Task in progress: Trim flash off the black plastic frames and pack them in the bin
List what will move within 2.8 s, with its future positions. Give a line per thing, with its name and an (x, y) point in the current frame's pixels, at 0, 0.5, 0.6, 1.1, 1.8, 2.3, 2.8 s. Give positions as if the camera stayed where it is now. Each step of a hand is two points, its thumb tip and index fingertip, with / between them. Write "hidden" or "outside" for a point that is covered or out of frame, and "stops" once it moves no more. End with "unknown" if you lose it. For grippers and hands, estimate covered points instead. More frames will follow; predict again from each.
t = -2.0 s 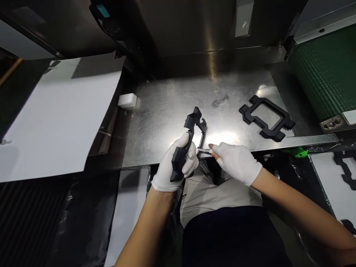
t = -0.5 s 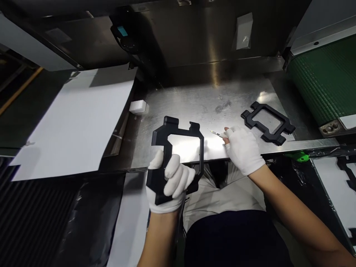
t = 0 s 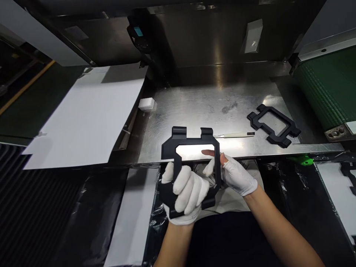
black plastic frame: (192, 169) (188, 173) (189, 173) (192, 176) (198, 176) (205, 178) (211, 186)
left hand: (173, 164)/(176, 190) (171, 167)/(176, 191) (171, 168)/(176, 191) (175, 171)/(178, 193) (175, 168)/(197, 193) (171, 177)/(206, 173) (232, 230)/(223, 186)
right hand: (219, 151)/(201, 155) (215, 157)/(208, 165) (214, 160)/(212, 160) (215, 164)/(204, 167) (229, 159)/(225, 166) (225, 160)/(221, 169) (220, 169)/(217, 166)

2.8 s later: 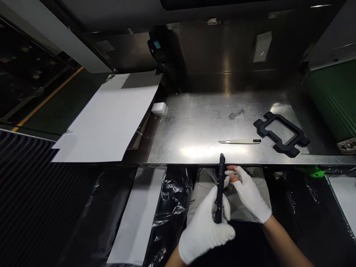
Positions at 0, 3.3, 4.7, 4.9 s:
black plastic frame: (220, 188) hidden (178, 208) (178, 209)
white sponge block: (159, 108) (179, 195) (179, 191) (176, 201)
right hand: (229, 173)/(225, 170) (190, 196)/(179, 185) stops

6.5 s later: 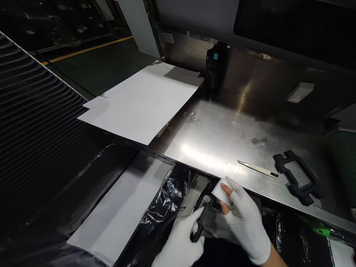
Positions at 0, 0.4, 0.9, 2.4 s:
black plastic frame: (202, 212) (202, 212) (204, 209) (208, 220)
white sponge block: (222, 191) (219, 197) (231, 194) (216, 216)
left hand: (204, 239)/(214, 215) (205, 238)/(213, 219) (204, 240)/(213, 211) (211, 249)/(213, 228)
right hand: (224, 204)/(219, 187) (221, 209)/(213, 192) (229, 205)/(229, 188) (216, 212)/(213, 200)

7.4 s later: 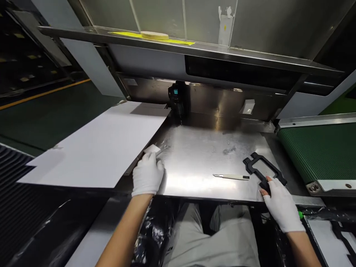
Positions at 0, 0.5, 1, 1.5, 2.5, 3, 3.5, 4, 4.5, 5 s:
black plastic frame: (265, 172) (215, 191) (179, 258) (199, 259) (206, 255) (205, 256) outside stops
slim craft knife: (231, 177) (231, 177) (230, 178) outside outside (212, 265) outside outside outside outside
left hand: (160, 161)/(159, 156) (208, 207)/(212, 195) (183, 260)/(188, 266) outside outside outside outside outside outside outside
right hand: (262, 188)/(263, 178) (211, 228)/(214, 207) (231, 176)/(229, 176) outside (209, 264)/outside (214, 260)/outside outside outside outside outside

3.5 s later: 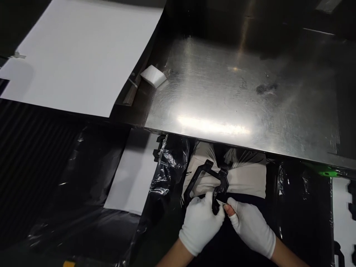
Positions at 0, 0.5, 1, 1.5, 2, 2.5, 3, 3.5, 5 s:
black plastic frame: (207, 188) (207, 188) (209, 189) (209, 189) (207, 186) (235, 121) (267, 111) (281, 120) (267, 117)
slim craft knife: (225, 205) (224, 205) (226, 206) (227, 204) (242, 196) (277, 153) (250, 144) (258, 136) (280, 119)
left hand: (217, 204)/(215, 202) (217, 204)/(214, 204) (218, 203)/(215, 207) (220, 201)/(215, 206) (217, 189)/(212, 204) (224, 115)/(230, 145) (260, 100)/(259, 127) (279, 107)/(266, 135) (233, 105)/(243, 135)
right hand: (224, 205)/(229, 215) (224, 205)/(228, 214) (227, 204)/(230, 215) (228, 204)/(229, 214) (240, 196)/(238, 205) (270, 155)/(264, 155) (250, 143)/(244, 135) (258, 135)/(253, 133) (278, 123)/(273, 116)

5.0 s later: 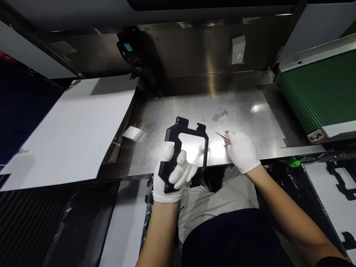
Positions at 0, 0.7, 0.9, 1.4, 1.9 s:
black plastic frame: (185, 152) (187, 163) (186, 163) (193, 167) (195, 165)
left hand: (174, 146)/(179, 167) (169, 160)/(169, 182) (169, 160)/(170, 181) (176, 161)/(179, 182) (179, 161)/(179, 181)
right hand: (227, 141)/(225, 136) (217, 149)/(198, 154) (218, 147)/(207, 152) (211, 157)/(205, 156) (214, 152)/(206, 155)

